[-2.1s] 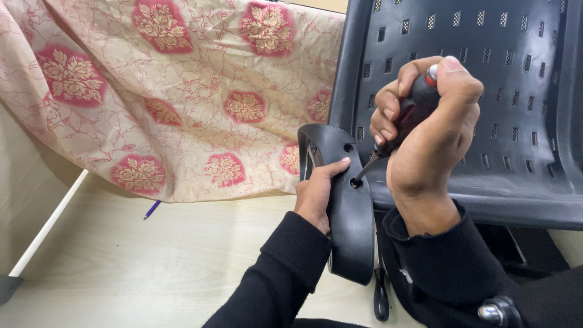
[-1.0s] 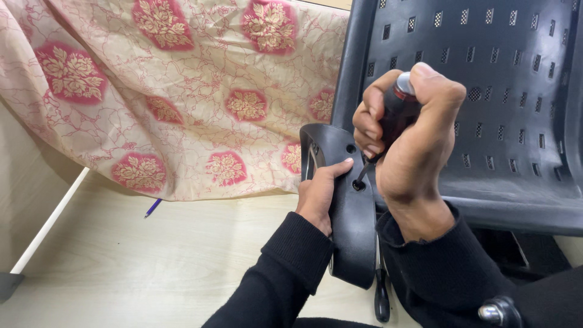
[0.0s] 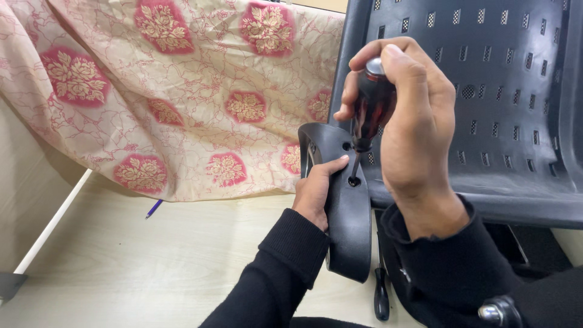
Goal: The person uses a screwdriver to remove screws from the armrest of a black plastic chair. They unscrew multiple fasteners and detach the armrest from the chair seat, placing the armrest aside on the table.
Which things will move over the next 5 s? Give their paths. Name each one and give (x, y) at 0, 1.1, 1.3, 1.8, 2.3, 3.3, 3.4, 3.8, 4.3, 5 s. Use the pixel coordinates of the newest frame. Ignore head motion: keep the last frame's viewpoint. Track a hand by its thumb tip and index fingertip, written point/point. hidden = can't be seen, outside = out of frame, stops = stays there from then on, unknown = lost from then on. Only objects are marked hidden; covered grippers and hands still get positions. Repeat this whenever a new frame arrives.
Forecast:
red and black screwdriver: (369, 114) (358, 127) (384, 108) (410, 104) (393, 111) (385, 111) (392, 108) (418, 102) (374, 112) (404, 108)
left hand: (345, 161)/(348, 168) (345, 159)/(348, 168) (346, 159)/(347, 168) (345, 159)/(347, 172) (344, 159)/(345, 169) (348, 160)/(351, 169) (348, 162)/(349, 173) (346, 163)/(347, 173) (347, 162)/(348, 174) (349, 174)/(354, 182)
right hand: (405, 62)/(358, 73) (353, 84)/(336, 104) (415, 43)/(375, 52) (439, 49)/(414, 106) (432, 66)/(392, 74) (432, 59)/(388, 106) (440, 66)/(394, 109) (454, 44)/(417, 108) (399, 62)/(359, 97) (432, 61)/(398, 113)

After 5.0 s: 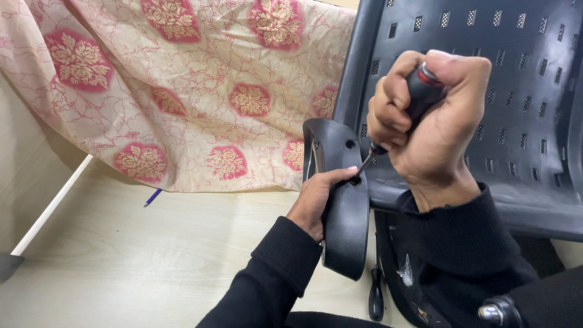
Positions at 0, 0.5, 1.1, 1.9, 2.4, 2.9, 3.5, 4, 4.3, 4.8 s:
red and black screwdriver: (415, 104) (410, 116) (398, 122) (421, 111) (435, 110) (415, 120) (416, 103) (417, 114) (417, 102) (405, 109)
right hand: (448, 55)/(408, 109) (468, 71)/(424, 82) (413, 72)/(398, 130) (468, 48)/(428, 86) (470, 49)/(431, 105) (464, 60)/(414, 108) (436, 37)/(412, 99) (478, 62)/(425, 84) (453, 40)/(416, 100) (458, 57)/(407, 74)

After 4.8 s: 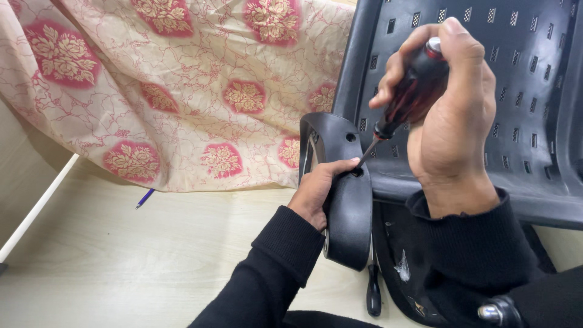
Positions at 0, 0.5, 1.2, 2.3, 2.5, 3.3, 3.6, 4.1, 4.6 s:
red and black screwdriver: (404, 98) (422, 104) (405, 99) (406, 103) (421, 115) (392, 94) (389, 92) (411, 102) (394, 106)
right hand: (457, 46)/(406, 64) (476, 50)/(420, 89) (467, 44)/(408, 66) (475, 43)/(411, 67) (480, 62)/(421, 102) (402, 39)/(396, 60) (420, 57)/(401, 45) (470, 45)/(402, 85) (417, 62)/(400, 57)

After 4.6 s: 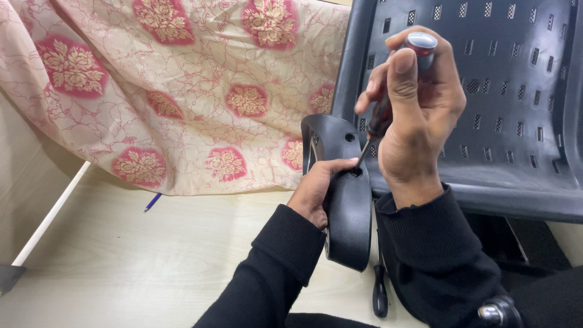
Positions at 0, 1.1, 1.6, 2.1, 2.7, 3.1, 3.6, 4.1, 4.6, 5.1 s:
red and black screwdriver: (386, 105) (416, 97) (400, 90) (405, 95) (386, 96) (405, 96) (366, 101) (411, 104) (411, 113) (392, 108)
right hand: (405, 61)/(390, 57) (456, 38)/(412, 97) (456, 33)/(411, 44) (436, 12)/(410, 67) (423, 32)/(387, 56) (446, 26)/(407, 67) (379, 27)/(351, 75) (458, 30)/(412, 74) (450, 24)/(456, 89) (439, 22)/(402, 86)

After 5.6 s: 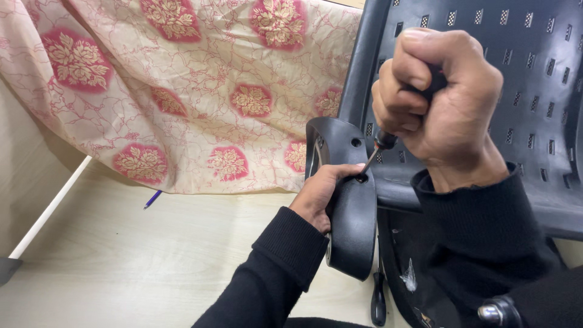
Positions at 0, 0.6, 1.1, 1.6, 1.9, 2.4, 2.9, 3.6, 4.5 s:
red and black screwdriver: (412, 108) (398, 103) (409, 97) (419, 100) (418, 108) (434, 112) (414, 100) (428, 92) (429, 108)
right hand: (427, 31)/(431, 87) (450, 48)/(412, 74) (441, 31)/(414, 77) (473, 37)/(429, 69) (482, 54)/(430, 76) (471, 55)/(432, 109) (468, 22)/(424, 46) (463, 28)/(410, 86) (444, 58)/(420, 105)

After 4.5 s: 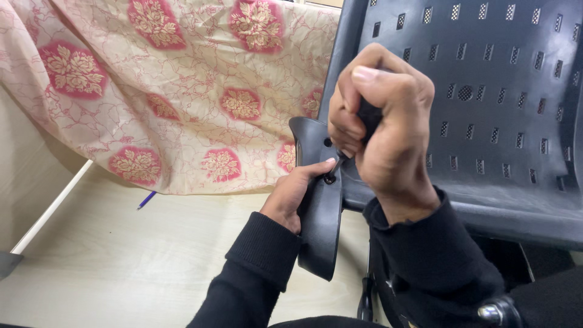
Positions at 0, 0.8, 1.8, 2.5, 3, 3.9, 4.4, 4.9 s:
red and black screwdriver: (364, 120) (351, 138) (410, 266) (414, 275) (413, 280) (398, 304) (414, 307) (337, 261)
black plastic armrest: (321, 199) (321, 203) (326, 202) (300, 208) (255, 229) (232, 219) (235, 225) (235, 226)
black plastic chair with perforated back: (465, 108) (465, 108) (465, 108) (460, 110) (436, 115) (390, 152) (386, 156) (378, 162)
left hand: (332, 164)/(332, 174) (331, 166)/(337, 178) (340, 167)/(339, 176) (329, 184)/(315, 197) (284, 208)/(272, 212) (287, 227)/(256, 224) (292, 234)/(265, 229) (288, 225)/(267, 220)
right hand: (372, 73)/(358, 117) (359, 99)/(338, 133) (380, 268)/(386, 264) (433, 218)/(422, 225) (425, 231)/(421, 237) (401, 264)/(414, 273) (429, 256)/(450, 263) (306, 235)/(305, 226)

